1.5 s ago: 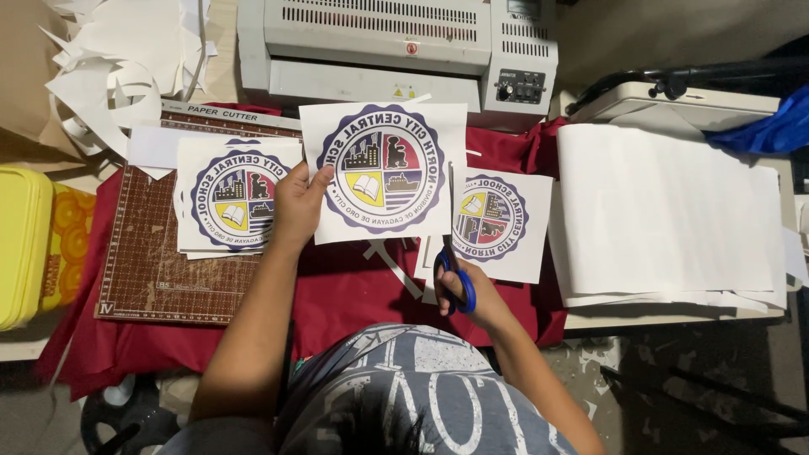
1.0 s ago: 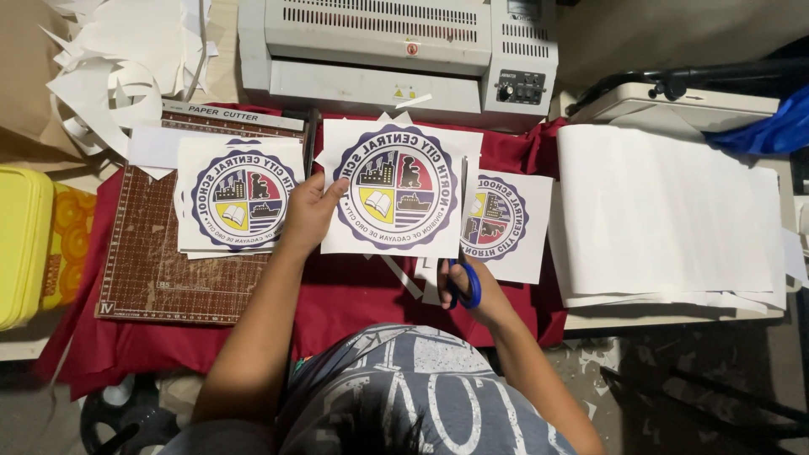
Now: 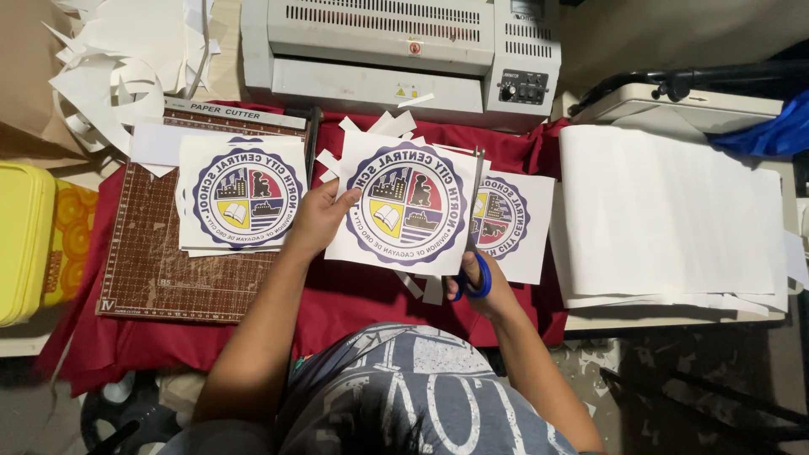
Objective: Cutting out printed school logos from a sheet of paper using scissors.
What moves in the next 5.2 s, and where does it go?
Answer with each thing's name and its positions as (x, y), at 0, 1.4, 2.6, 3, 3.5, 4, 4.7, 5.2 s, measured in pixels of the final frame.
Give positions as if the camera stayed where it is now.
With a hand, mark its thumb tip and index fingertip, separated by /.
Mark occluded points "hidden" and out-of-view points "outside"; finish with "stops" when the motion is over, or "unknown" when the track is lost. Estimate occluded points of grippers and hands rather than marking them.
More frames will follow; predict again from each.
blue-handled scissors: (470, 240) (511, 191) (449, 257) (445, 256) (451, 248) (460, 246) (459, 243) (455, 235)
printed school logo sheet: (404, 205) (445, 242) (373, 159) (373, 161) (385, 178) (393, 193) (395, 206) (390, 213)
left hand: (357, 193)/(363, 192) (414, 205)/(417, 188) (322, 159)/(327, 155) (321, 158)/(325, 158) (336, 174)/(335, 185) (345, 183)/(349, 189) (347, 194)/(354, 190) (343, 200)/(351, 195)
right hand: (472, 249)/(443, 258) (483, 235)/(485, 221) (459, 292)/(435, 289) (440, 287)/(439, 294) (450, 278)/(437, 283) (463, 270)/(441, 275) (453, 260)/(435, 264) (440, 246)/(426, 249)

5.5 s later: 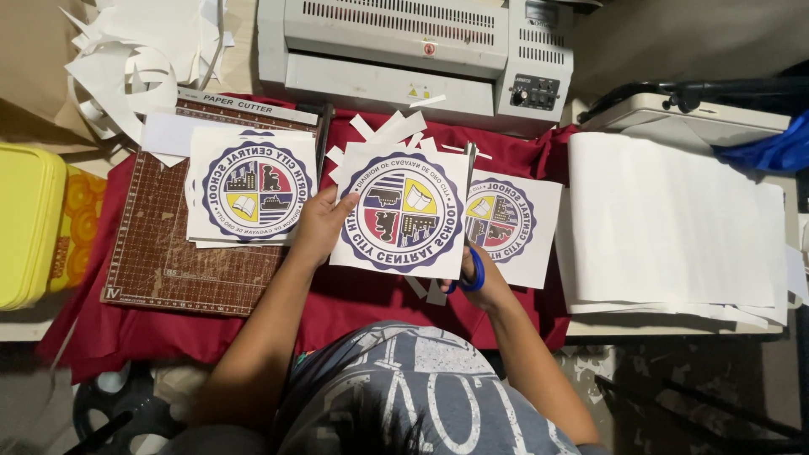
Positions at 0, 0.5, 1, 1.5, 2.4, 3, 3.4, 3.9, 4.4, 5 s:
blue-handled scissors: (466, 231) (476, 209) (395, 177) (384, 190) (450, 222) (562, 247) (626, 246) (622, 243) (476, 278) (476, 254)
printed school logo sheet: (401, 211) (367, 244) (335, 257) (283, 199) (250, 185) (259, 181) stops
printed school logo sheet: (496, 224) (496, 224) (496, 224) (496, 224) (496, 224) (507, 217) (540, 207) (508, 192) (419, 133) (426, 135)
left hand: (356, 197)/(364, 192) (334, 210)/(346, 207) (296, 218)/(302, 204) (220, 191)/(225, 177) (270, 168)/(236, 144) (473, 276)/(482, 246) (450, 245)/(435, 212) (438, 192)/(447, 198) (352, 151)/(349, 173) (355, 152)/(346, 178)
right hand: (466, 243)/(437, 250) (462, 229)/(446, 229) (367, 203)/(378, 197) (354, 212)/(366, 206) (430, 235)/(439, 237) (553, 271)/(565, 260) (598, 259)/(604, 259) (573, 254)/(587, 251) (483, 316)/(462, 302) (478, 287)/(464, 288)

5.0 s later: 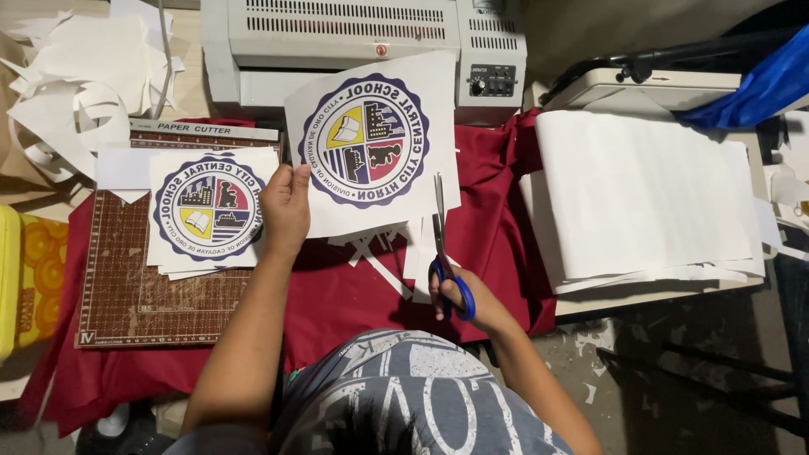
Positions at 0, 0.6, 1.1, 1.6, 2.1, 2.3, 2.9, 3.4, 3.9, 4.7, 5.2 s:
blue-handled scissors: (441, 253) (450, 240) (456, 241) (461, 239) (462, 238) (471, 230) (467, 229) (477, 215) (495, 209) (437, 261) (440, 254)
printed school logo sheet: (369, 143) (386, 163) (394, 178) (400, 191) (403, 195) (408, 203) (403, 212) (382, 169) (403, 199) (355, 149) (364, 149)
left hand: (305, 167)/(301, 194) (323, 179)/(318, 204) (334, 186)/(339, 192) (343, 194)/(349, 197) (345, 197)/(352, 199) (350, 201)/(357, 201) (346, 207)/(356, 205) (374, 228)/(375, 212) (334, 202)/(352, 199) (305, 178)/(314, 176) (314, 179)/(321, 184)
right hand: (444, 285)/(434, 288) (455, 275)/(436, 277) (459, 268)/(436, 272) (462, 261)/(438, 267) (459, 253)/(439, 260) (469, 248)/(444, 255) (465, 246)/(445, 255) (446, 235)/(443, 231) (459, 235)/(460, 220) (447, 300)/(424, 291) (437, 286)/(432, 291)

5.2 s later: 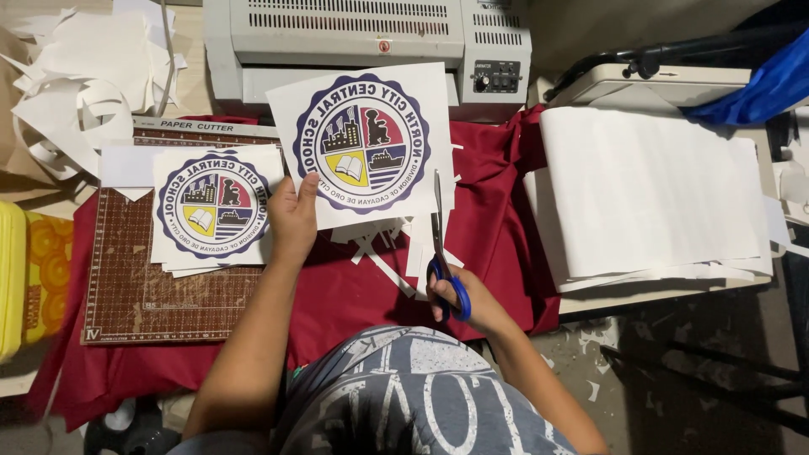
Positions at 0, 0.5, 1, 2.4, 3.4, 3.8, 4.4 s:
blue-handled scissors: (440, 252) (448, 243) (454, 241) (465, 227) (492, 203) (512, 189) (486, 208)
printed school logo sheet: (363, 147) (379, 162) (389, 172) (400, 193) (421, 192) (428, 201) (377, 168)
left hand: (313, 177)/(321, 182) (326, 184)/(335, 189) (334, 191)/(342, 193) (346, 203)/(355, 204) (394, 235)/(399, 229) (332, 184)/(349, 179) (331, 182)/(340, 183)
right hand: (437, 284)/(432, 289) (454, 277)/(434, 279) (454, 269)/(437, 272) (460, 246)/(446, 260) (450, 222)/(446, 205) (473, 223)/(471, 201) (475, 233)/(465, 232)

